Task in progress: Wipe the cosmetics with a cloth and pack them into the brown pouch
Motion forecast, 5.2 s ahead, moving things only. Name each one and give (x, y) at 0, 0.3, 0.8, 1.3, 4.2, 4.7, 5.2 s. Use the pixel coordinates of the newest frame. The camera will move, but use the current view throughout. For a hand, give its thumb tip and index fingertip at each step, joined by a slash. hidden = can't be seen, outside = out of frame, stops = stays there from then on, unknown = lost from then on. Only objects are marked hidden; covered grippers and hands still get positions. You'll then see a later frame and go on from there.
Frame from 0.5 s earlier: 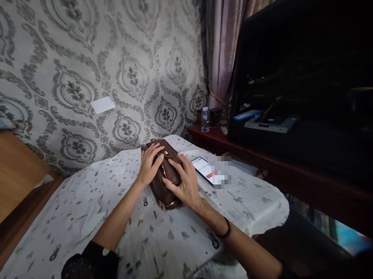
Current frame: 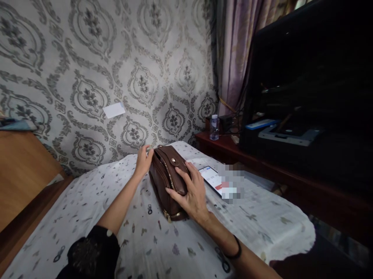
left hand: (152, 149)/(153, 146) (154, 153)/(154, 155) (155, 152)/(154, 153) (155, 146)/(153, 146) (154, 144)/(152, 143) (154, 143)/(152, 142) unknown
right hand: (168, 187)/(176, 169) (168, 187)/(176, 169) (168, 187)/(176, 169) (168, 187)/(176, 169) (170, 190)/(180, 169) (177, 188)/(181, 172) (177, 188)/(180, 175)

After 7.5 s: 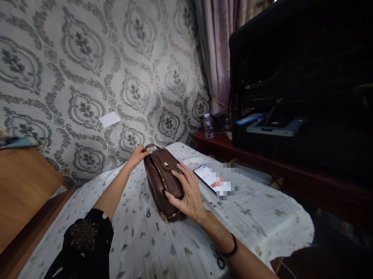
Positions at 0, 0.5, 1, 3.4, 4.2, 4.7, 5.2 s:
right hand: (167, 190)/(171, 172) (166, 191)/(171, 172) (170, 183)/(171, 171) (186, 174)/(178, 165) (177, 182)/(178, 167) (178, 182)/(170, 179) (165, 185)/(165, 170)

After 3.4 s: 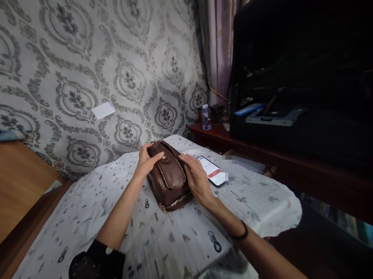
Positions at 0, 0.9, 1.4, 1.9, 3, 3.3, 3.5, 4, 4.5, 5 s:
right hand: (185, 165)/(177, 156) (176, 173)/(176, 159) (177, 173)/(169, 170) (163, 177)/(163, 162) stops

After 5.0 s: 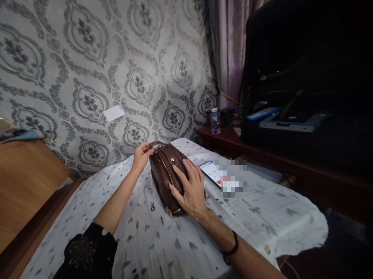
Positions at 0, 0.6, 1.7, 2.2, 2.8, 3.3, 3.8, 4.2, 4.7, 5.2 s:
left hand: (154, 149)/(153, 147) (158, 153)/(156, 149) (167, 140)/(167, 145) (161, 147)/(160, 145) (155, 149)/(152, 155) (158, 148)/(154, 156) (165, 146)/(164, 145) (171, 142)/(169, 145) (171, 141)/(168, 144) (177, 154)/(175, 148)

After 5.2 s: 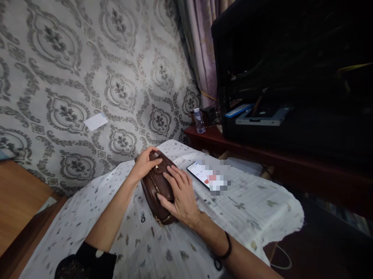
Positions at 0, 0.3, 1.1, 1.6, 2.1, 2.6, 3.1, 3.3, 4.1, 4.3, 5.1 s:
left hand: (161, 160)/(159, 153) (158, 154)/(157, 154) (154, 150)/(154, 154) (142, 160)/(139, 165) (143, 163)/(141, 169) (148, 172)/(146, 169) (147, 176)/(145, 166) (154, 178)/(157, 170) (163, 185)/(174, 176) (163, 185)/(173, 176) (163, 161)/(166, 157)
right hand: (160, 193)/(161, 174) (159, 192)/(161, 175) (159, 192)/(161, 174) (162, 191)/(161, 174) (162, 190)/(161, 173) (163, 190)/(163, 172) (163, 190)/(163, 172) (164, 189)/(166, 169) (178, 173)/(175, 166) (179, 172)/(177, 166) (171, 190)/(167, 177)

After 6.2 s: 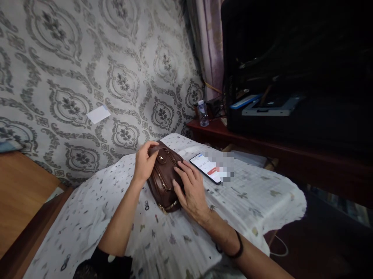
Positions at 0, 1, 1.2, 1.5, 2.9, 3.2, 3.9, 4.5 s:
brown leather pouch: (164, 177) (157, 178) (155, 178) (155, 178) (161, 178) (162, 178) (163, 177) (167, 177)
left hand: (158, 149)/(159, 146) (163, 186)/(162, 173) (162, 187)/(162, 174) (163, 188)/(162, 173) (145, 156)/(148, 156) (145, 155)/(148, 158) (151, 159)/(155, 161) (168, 155)/(170, 151)
right hand: (175, 180)/(172, 168) (166, 175)/(162, 162) (154, 172)/(149, 163) (161, 169)/(156, 165) (166, 182)/(165, 167) (167, 182)/(159, 172) (167, 182)/(160, 174) (177, 172)/(184, 159)

